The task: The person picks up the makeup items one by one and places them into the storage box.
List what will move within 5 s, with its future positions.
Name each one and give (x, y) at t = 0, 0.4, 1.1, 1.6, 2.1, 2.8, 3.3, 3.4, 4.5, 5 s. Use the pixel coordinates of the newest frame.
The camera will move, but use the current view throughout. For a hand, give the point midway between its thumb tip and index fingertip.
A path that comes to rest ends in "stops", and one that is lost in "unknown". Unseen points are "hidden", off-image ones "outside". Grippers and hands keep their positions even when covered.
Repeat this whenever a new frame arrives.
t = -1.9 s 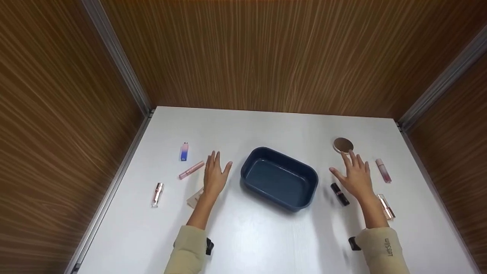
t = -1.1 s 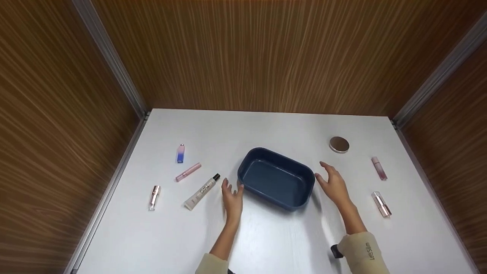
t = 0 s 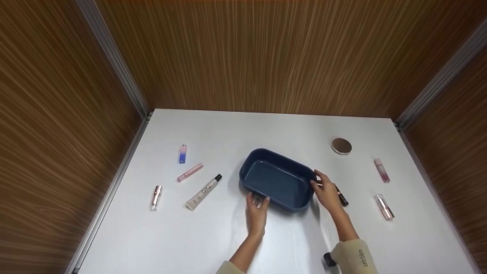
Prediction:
right hand: (316, 173) (317, 176) (316, 176) (314, 178) (313, 178) (313, 181) (312, 181) stops

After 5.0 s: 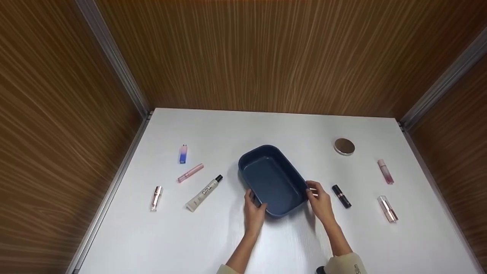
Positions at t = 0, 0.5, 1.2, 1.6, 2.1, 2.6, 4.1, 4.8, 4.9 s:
left hand: (261, 194) (263, 194) (260, 191) (257, 187) (256, 185) (254, 182) (250, 179) stops
right hand: (311, 184) (311, 182) (310, 186) (308, 186) (306, 184) (304, 185) (300, 184) stops

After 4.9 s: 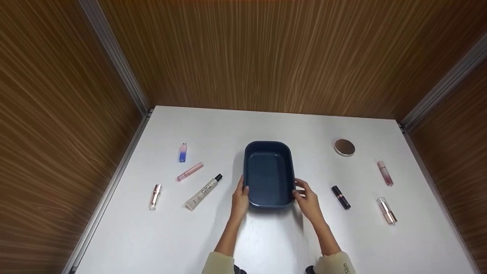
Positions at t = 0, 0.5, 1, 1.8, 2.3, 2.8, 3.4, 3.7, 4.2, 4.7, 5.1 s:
left hand: (248, 179) (248, 179) (248, 179) (249, 179) (249, 180) (250, 182) (249, 184) (246, 183) (236, 184) (219, 184) (207, 190)
right hand: (298, 183) (298, 179) (292, 175) stops

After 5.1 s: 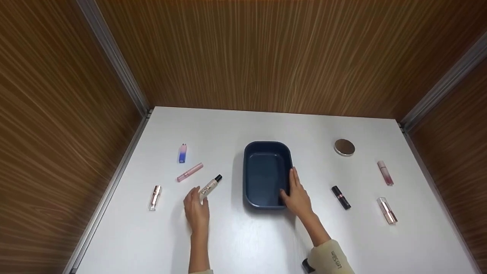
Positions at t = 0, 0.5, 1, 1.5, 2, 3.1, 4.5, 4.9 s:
left hand: (207, 191) (196, 194) (200, 196) (205, 195) (204, 195) (205, 194) stops

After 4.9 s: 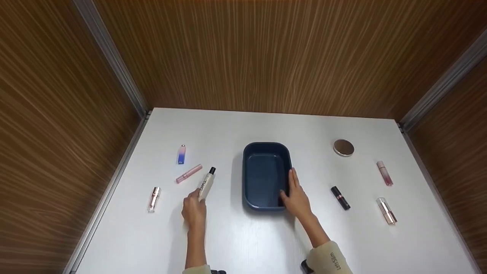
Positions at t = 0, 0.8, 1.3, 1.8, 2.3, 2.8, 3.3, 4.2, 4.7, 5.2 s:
cream tube with black cap: (205, 187) (207, 184) (211, 183) (218, 182) (225, 182) (232, 181) (238, 180) (249, 179) (255, 178) (258, 177)
left hand: (206, 192) (207, 189) (211, 188) (219, 187) (227, 187) (234, 186) (241, 184) (251, 182) (257, 181) (261, 180)

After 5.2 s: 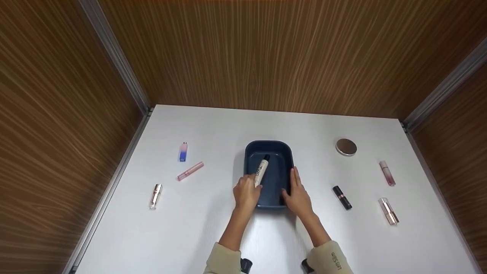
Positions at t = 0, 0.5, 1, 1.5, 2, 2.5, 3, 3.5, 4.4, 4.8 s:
cream tube with black cap: (259, 175) (262, 176) (261, 181) stops
left hand: (263, 179) (264, 180) (265, 179) (264, 178) (263, 178) (263, 178) (257, 176) (251, 173) (237, 174) (227, 174)

